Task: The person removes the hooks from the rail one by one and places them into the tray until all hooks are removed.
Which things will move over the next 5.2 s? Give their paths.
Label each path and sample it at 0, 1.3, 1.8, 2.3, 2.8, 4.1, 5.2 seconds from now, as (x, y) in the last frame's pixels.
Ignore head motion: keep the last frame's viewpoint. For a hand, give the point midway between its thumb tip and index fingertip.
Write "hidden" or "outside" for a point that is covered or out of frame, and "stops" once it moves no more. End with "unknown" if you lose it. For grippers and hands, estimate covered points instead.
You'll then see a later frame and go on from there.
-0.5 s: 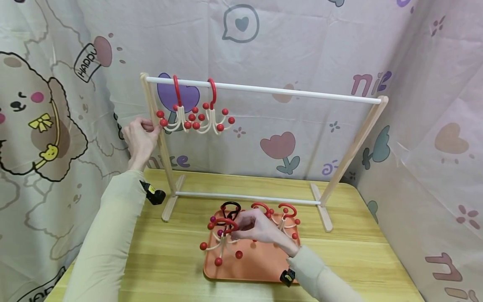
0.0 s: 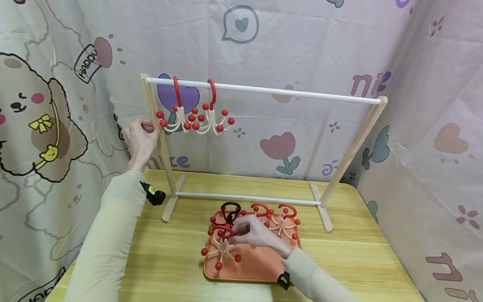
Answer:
right hand: (225, 243) (227, 244) (227, 244) (226, 241) (229, 224) (224, 124) (206, 98)

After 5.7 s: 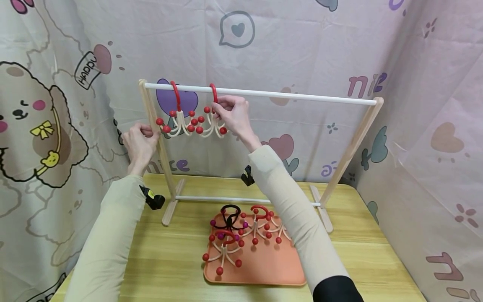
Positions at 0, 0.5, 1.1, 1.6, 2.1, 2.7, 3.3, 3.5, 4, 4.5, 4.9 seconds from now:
cream multi-prong hanger with red hook and balls: (214, 119) (214, 120) (219, 115) (225, 120) (239, 151) (253, 194) (254, 223) (255, 230) (252, 241) (252, 246) (252, 248)
right hand: (207, 102) (210, 102) (218, 98) (230, 108) (245, 145) (261, 192) (263, 219) (261, 227) (259, 238) (257, 242) (258, 245)

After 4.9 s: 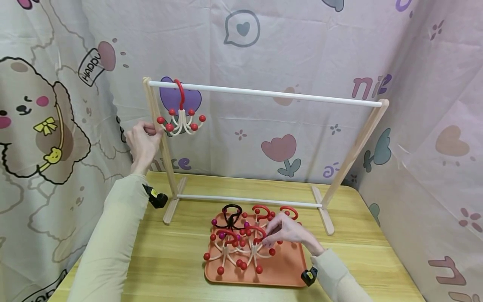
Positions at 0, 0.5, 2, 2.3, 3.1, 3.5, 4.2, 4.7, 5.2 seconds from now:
right hand: (260, 245) (259, 248) (260, 248) (258, 245) (254, 217) (249, 195) (240, 160) (223, 135) (206, 119)

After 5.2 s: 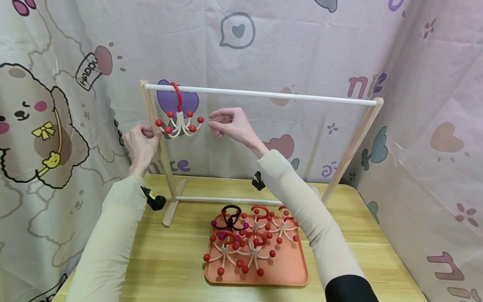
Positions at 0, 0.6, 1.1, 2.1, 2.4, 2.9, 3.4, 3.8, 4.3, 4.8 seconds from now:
cream multi-prong hanger with red hook and balls: (180, 117) (180, 117) (179, 118) (179, 114) (183, 114) (207, 123) (248, 163) (275, 195) (293, 228) (292, 242)
right hand: (202, 121) (181, 104) (171, 100) (176, 97) (183, 98) (211, 113) (258, 154) (287, 190) (306, 224) (302, 239)

